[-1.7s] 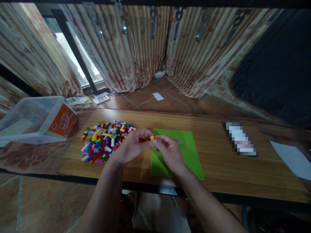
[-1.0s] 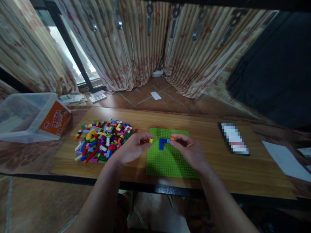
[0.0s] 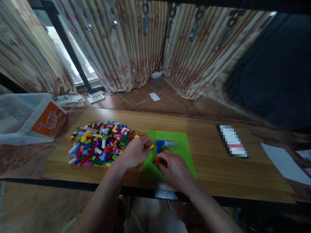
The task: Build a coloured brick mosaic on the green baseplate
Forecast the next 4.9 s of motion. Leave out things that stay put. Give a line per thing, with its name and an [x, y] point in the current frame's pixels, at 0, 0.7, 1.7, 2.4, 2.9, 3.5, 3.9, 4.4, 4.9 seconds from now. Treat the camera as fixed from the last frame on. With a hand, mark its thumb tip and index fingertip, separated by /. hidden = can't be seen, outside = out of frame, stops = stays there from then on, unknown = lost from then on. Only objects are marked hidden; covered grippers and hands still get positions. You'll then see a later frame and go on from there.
yellow brick: [152, 146] [146, 143] [150, 142] [154, 146] [154, 147] [146, 139] [146, 140] [144, 137] [161, 151]
small orange brick: [157, 159] [152, 160] [152, 160] [152, 160] [152, 160] [152, 160] [148, 162] hidden hidden
left hand: [148, 149]/[151, 149] [143, 147]/[147, 147] [147, 146]/[151, 143] [151, 149]/[158, 142] [153, 149]/[160, 147] [146, 142]/[152, 142] [144, 144]/[151, 141] [144, 142]/[148, 140] [162, 154]/[164, 152]
right hand: [157, 163]/[155, 162] [166, 148]/[156, 145] [182, 142]/[175, 139] [171, 149]/[161, 143] [173, 152]/[161, 144] [171, 148]/[166, 146] [148, 163]/[145, 162] [150, 152]/[144, 150] [159, 157]/[157, 147]

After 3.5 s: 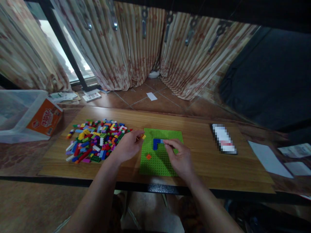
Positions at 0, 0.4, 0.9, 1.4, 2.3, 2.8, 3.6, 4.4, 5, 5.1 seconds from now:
yellow brick: [144, 137] [143, 138] [142, 135] [158, 147] [155, 154] [155, 154] [155, 156] [155, 155] stops
left hand: [144, 140]/[149, 140] [141, 142]/[148, 139] [142, 139]/[145, 138] [159, 150]/[160, 149] [150, 152]/[152, 157] [152, 151]/[153, 155] [155, 152]/[154, 154] [154, 152]/[153, 152] [154, 153]/[154, 155] [154, 155]/[153, 155]
right hand: [167, 145]/[162, 143] [146, 160]/[142, 159] [148, 149]/[142, 147] [156, 154]/[154, 144] [157, 157]/[156, 156] [158, 156]/[156, 154] [157, 158]/[156, 156] [157, 158]/[153, 155] [159, 158]/[156, 154] [163, 153]/[160, 151]

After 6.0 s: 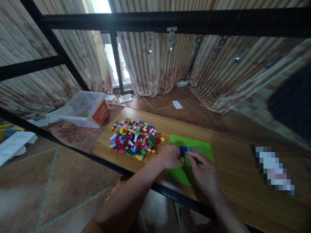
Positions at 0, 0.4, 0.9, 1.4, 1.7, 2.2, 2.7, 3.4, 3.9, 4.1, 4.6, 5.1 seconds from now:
dark green brick: hidden hidden hidden hidden [156, 136] [188, 151] [201, 152] [205, 151] [202, 155] [202, 155] [198, 155] [202, 154]
left hand: [181, 165]/[179, 163] [172, 153]/[172, 151] [153, 144]/[152, 142] [154, 142]/[152, 140] [154, 142]/[152, 141] [188, 154]/[183, 157] [188, 154]/[187, 152] [165, 145]/[163, 147] [172, 145]/[168, 146] [175, 146]/[173, 147] [181, 150]/[181, 146] [187, 154]/[189, 148]
right hand: [189, 157]/[185, 154] [196, 152]/[193, 150] [205, 150]/[199, 148] [208, 151]/[202, 148] [208, 151]/[203, 148] [192, 157]/[191, 144] [202, 155]/[199, 150] [204, 151]/[204, 150] [201, 159]/[201, 151] [202, 160]/[200, 153] [196, 160]/[197, 152] [201, 157]/[202, 152]

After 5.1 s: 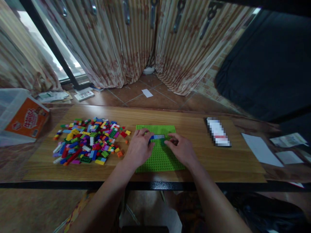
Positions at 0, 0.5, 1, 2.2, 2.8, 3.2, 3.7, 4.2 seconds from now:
dark green brick: [167, 138] [162, 140] stops
left hand: [153, 143]/[154, 136] [159, 152]/[161, 146] [159, 152]/[160, 145] [163, 155]/[166, 146] [162, 157]/[166, 147] [146, 136]/[150, 130] [103, 120]/[105, 115] [113, 138]/[118, 130]
right hand: [166, 141]/[167, 136] [164, 139]/[166, 137] [163, 139]/[166, 139] [163, 137]/[167, 141] [162, 137]/[166, 144] [175, 130]/[172, 136] [161, 144]/[157, 138] [161, 141]/[157, 136]

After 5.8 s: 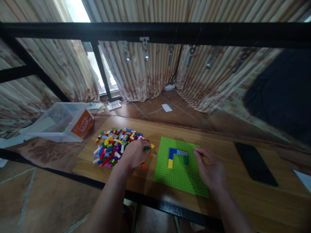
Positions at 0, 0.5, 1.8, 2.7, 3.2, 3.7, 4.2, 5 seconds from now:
yellow brick: hidden hidden [181, 173] [188, 167] stops
left hand: [147, 152]/[152, 149] [117, 136]/[119, 132] [186, 169]/[181, 167] [183, 166]/[187, 164] [183, 166]/[188, 158] [185, 168]/[188, 160] [184, 168]/[187, 159] [184, 162]/[187, 157]
right hand: [198, 153]/[194, 151] [193, 154]/[191, 152] [181, 180]/[178, 170] [190, 173]/[188, 162] [192, 168]/[188, 167] [192, 167]/[187, 167] [190, 166]/[187, 167] [196, 159]/[193, 161]

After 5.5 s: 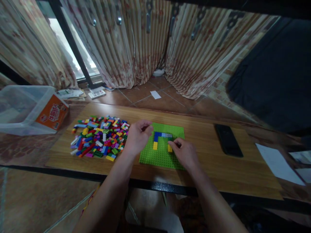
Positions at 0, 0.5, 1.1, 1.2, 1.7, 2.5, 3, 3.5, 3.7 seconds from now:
dark green brick: [127, 138] [127, 138] [127, 138] [127, 138] [127, 138] [118, 143] [166, 144] [161, 148] [163, 147]
left hand: [153, 127]/[153, 125] [135, 120]/[133, 118] [76, 109]/[76, 108] [67, 109]/[68, 109] [23, 119]/[21, 118] [51, 115]/[45, 112] [150, 134]/[151, 138] [150, 147]/[154, 144] [150, 147]/[154, 144]
right hand: [170, 141]/[173, 148] [168, 143]/[172, 150] [136, 155]/[139, 160] [132, 157]/[133, 161] [106, 162]/[103, 160] [111, 148]/[111, 143] [165, 140]/[164, 146] [163, 144]/[161, 148] [162, 147]/[161, 145]

